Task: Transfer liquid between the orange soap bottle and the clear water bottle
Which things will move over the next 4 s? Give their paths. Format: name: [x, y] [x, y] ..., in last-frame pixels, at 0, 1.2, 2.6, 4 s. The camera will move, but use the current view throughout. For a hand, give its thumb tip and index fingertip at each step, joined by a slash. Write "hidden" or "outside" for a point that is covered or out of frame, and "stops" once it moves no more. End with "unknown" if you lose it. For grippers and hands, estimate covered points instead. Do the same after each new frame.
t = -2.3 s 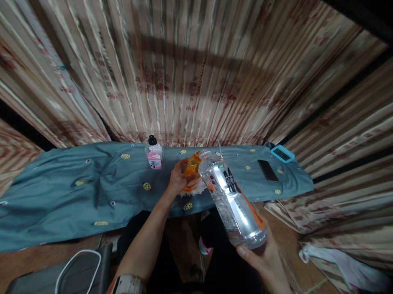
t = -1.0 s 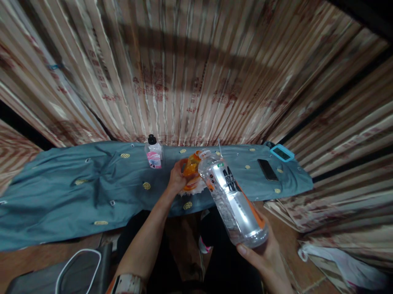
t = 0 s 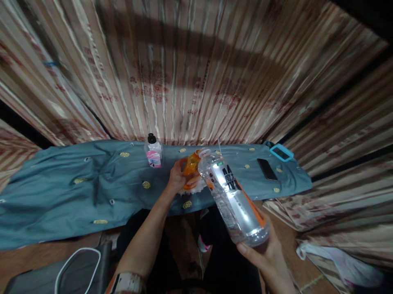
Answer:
right hand: [236, 238]/[248, 208] [235, 238]/[248, 208] [230, 240]/[246, 211] [227, 240]/[243, 211]

